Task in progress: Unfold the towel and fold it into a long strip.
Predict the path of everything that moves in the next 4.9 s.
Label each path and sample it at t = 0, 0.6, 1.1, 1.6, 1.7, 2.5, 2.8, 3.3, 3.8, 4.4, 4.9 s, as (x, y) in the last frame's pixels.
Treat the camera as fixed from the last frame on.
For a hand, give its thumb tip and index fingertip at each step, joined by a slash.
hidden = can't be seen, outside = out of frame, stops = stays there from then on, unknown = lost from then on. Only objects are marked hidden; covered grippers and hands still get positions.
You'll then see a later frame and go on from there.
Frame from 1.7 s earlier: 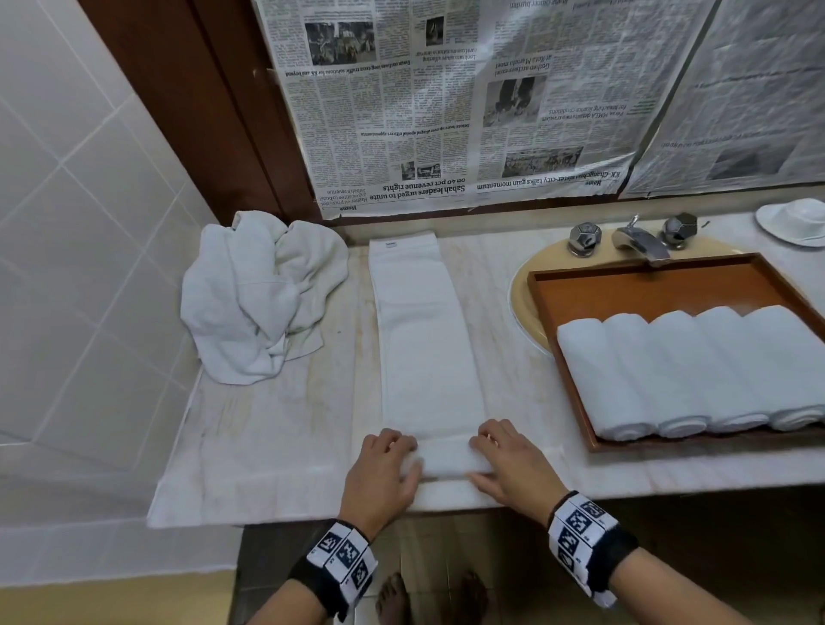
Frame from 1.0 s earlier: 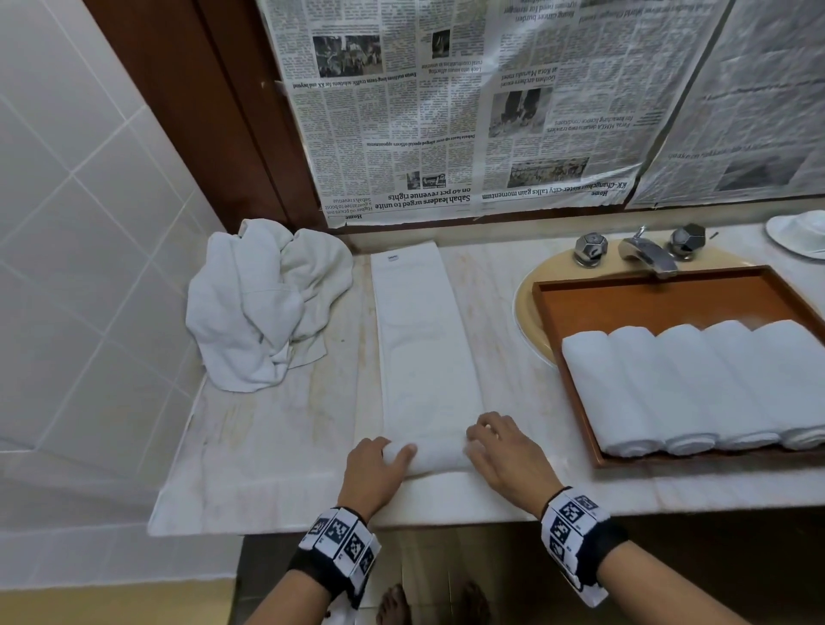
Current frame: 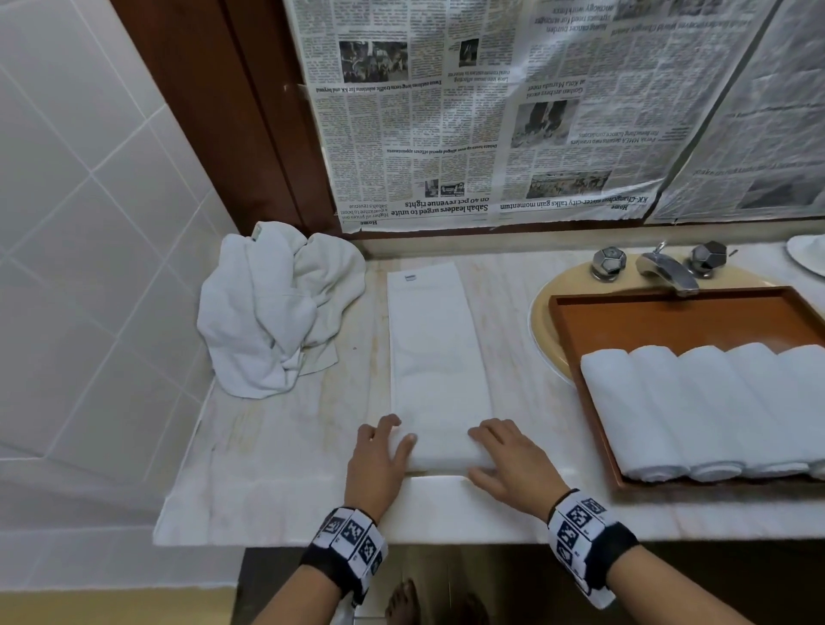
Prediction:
white hand towel: (440, 380) (432, 379) (439, 378) (440, 377) (440, 380) (445, 385) (443, 381) (446, 400) (449, 414) (449, 425) (452, 422)
left hand: (411, 434)/(402, 421) (421, 448)/(412, 426) (422, 440)/(413, 413) (422, 417)/(412, 398) (434, 444)/(421, 408) (430, 419)/(420, 401) (432, 409)/(416, 388) (440, 426)/(429, 414) (444, 455)/(434, 427) (437, 463)/(429, 414) (434, 456)/(428, 404)
right hand: (471, 467)/(472, 442) (463, 439)/(461, 430) (446, 423)/(454, 425) (447, 433)/(448, 403) (446, 433)/(449, 406) (458, 407)/(462, 412) (442, 429)/(453, 401) (452, 472)/(464, 425) (458, 453)/(465, 421) (464, 415)/(469, 422) (454, 444)/(468, 429)

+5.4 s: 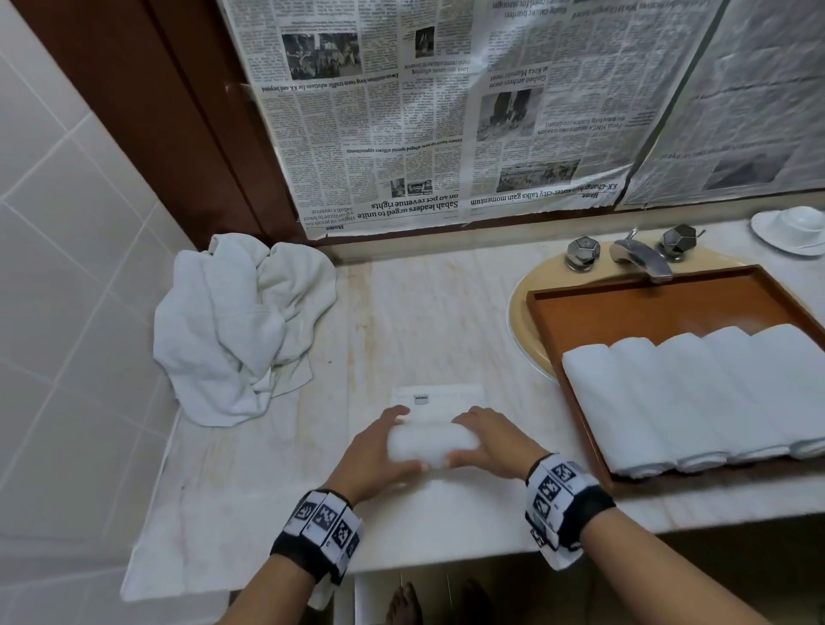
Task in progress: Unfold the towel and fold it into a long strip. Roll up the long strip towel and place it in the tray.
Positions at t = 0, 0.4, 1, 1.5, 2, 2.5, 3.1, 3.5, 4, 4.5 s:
white hand towel: (434, 437) (434, 447) (430, 441) (432, 455) (455, 459) (546, 423) outside outside outside outside
left hand: (426, 465)/(409, 409) (431, 471)/(418, 442) (430, 455)/(414, 421) (432, 472)/(411, 444) (444, 483)/(433, 433) (526, 443)/(523, 392) outside/(821, 336) outside outside outside
right hand: (442, 462)/(449, 433) (451, 451)/(460, 425) (442, 449)/(450, 412) (449, 478)/(455, 436) (474, 496)/(484, 446) (563, 453)/(566, 397) outside outside outside outside

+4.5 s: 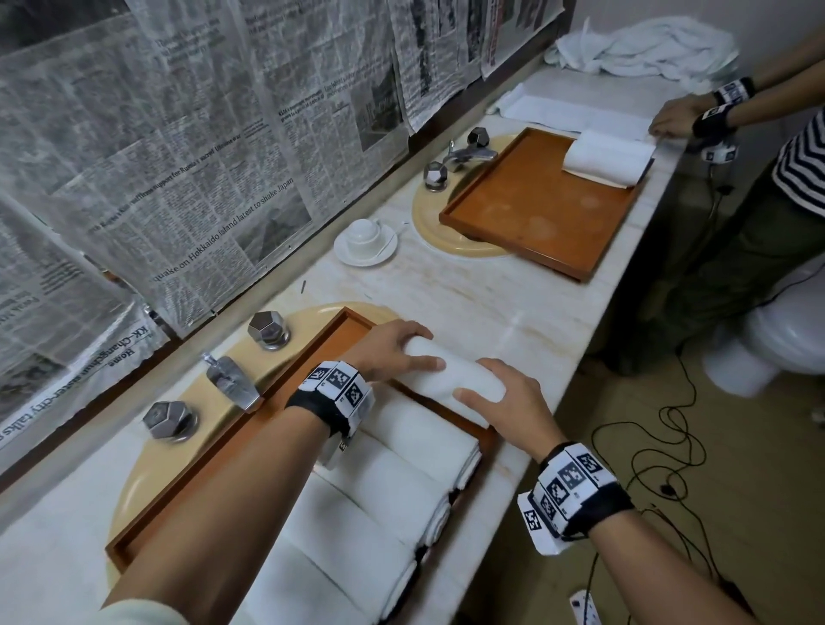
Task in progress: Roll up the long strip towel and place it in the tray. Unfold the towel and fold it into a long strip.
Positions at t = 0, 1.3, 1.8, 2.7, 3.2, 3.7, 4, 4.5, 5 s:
left hand: (442, 363)/(431, 340) (398, 384)/(379, 354) (262, 567)/(232, 513) outside outside outside outside unknown
right hand: (458, 391)/(474, 367) (462, 422)/(483, 368) (332, 537)/(343, 449) outside outside outside outside unknown

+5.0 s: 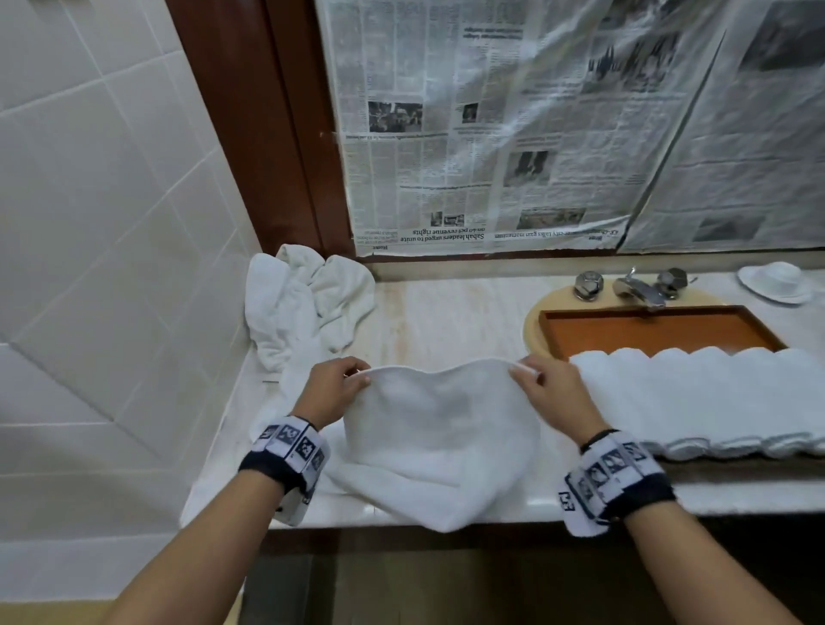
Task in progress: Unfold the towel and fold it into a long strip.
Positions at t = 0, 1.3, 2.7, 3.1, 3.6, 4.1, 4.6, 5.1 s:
white hand towel: (432, 441) (452, 528) (507, 577) (461, 542) (476, 488) (487, 486) (484, 482) (472, 463)
left hand: (368, 376)/(369, 374) (441, 531)/(413, 538) (429, 533)/(419, 534) (367, 451)/(371, 462) (364, 387)/(368, 395) (378, 379)/(379, 387) (376, 394)/(373, 396) (363, 343)/(355, 348)
right hand: (515, 370)/(517, 384) (513, 525)/(526, 523) (530, 531)/(543, 550) (575, 451)/(613, 473) (587, 385)/(596, 392) (603, 371)/(606, 376) (595, 381)/(599, 388) (581, 340)/(581, 346)

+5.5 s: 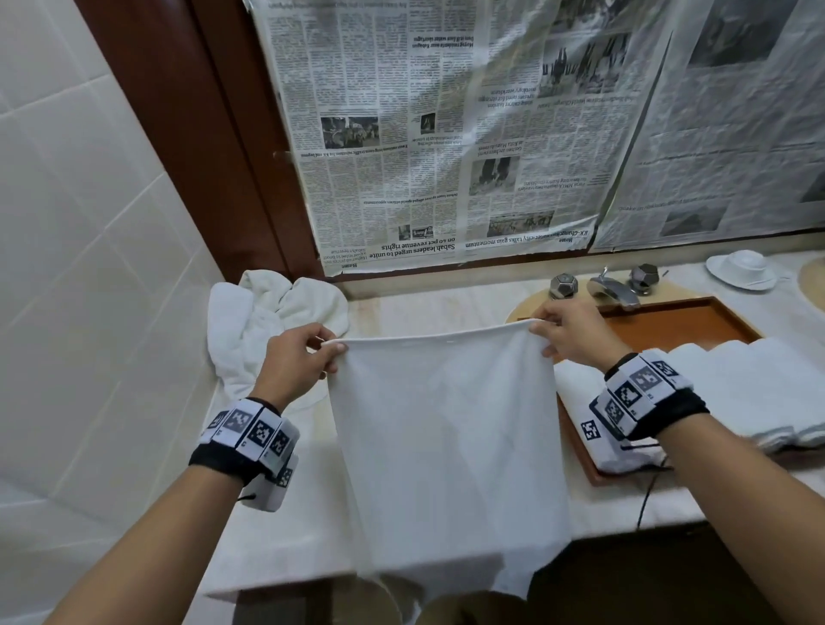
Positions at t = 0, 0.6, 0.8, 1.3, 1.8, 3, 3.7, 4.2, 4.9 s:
white hand towel: (449, 461) (447, 402) (447, 399) (442, 401) (442, 414) stops
left hand: (341, 342)/(335, 349) (363, 288)/(364, 293) (365, 293)/(367, 297) (362, 298)/(359, 292) (422, 390)/(417, 376) (370, 453)/(373, 443) (385, 494)/(374, 493) (395, 515)/(392, 512) (374, 560)/(368, 511)
right hand: (534, 324)/(535, 330) (493, 280)/(493, 285) (485, 282)/(484, 285) (474, 284)/(480, 279) (439, 374)/(440, 361) (466, 433)/(464, 408) (420, 479)/(428, 449) (407, 510)/(411, 474) (405, 513)/(409, 476)

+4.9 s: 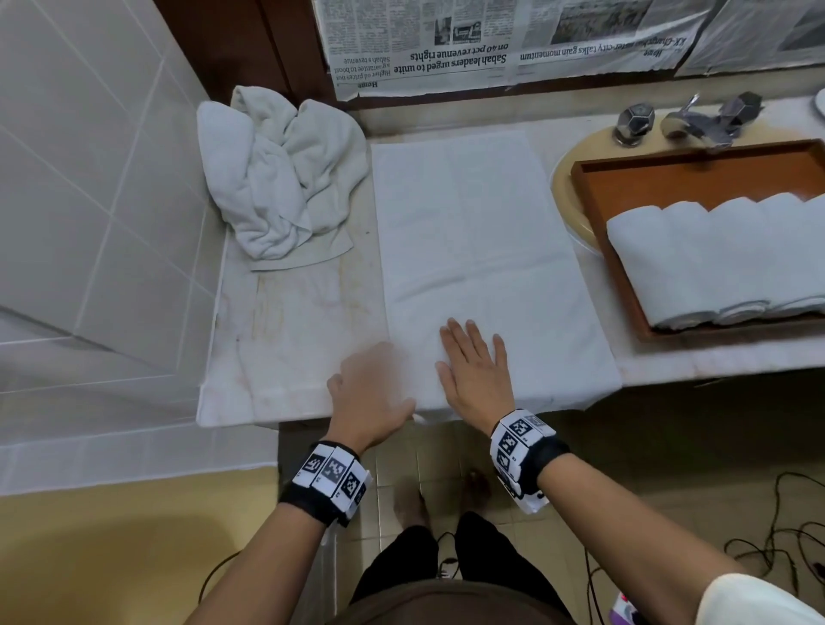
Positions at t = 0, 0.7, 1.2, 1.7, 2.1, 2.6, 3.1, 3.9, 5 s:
white hand towel: (480, 271) (480, 271) (480, 271) (480, 271) (480, 271) (480, 271) (480, 271) (480, 247) (444, 238)
left hand: (413, 401)/(405, 360) (407, 408)/(395, 354) (441, 334)/(429, 303) (468, 277)/(458, 256) (459, 246)/(452, 224) (454, 183)/(450, 171) (419, 162)/(412, 145) (530, 144)/(535, 147) (451, 119)/(451, 114)
right hand: (443, 362)/(445, 329) (456, 362)/(464, 328) (479, 323)/(479, 292) (497, 274)/(491, 263) (484, 263)/(480, 256) (468, 179)/(472, 164) (507, 158)/(522, 141) (542, 168)/(545, 168) (468, 150)/(471, 161)

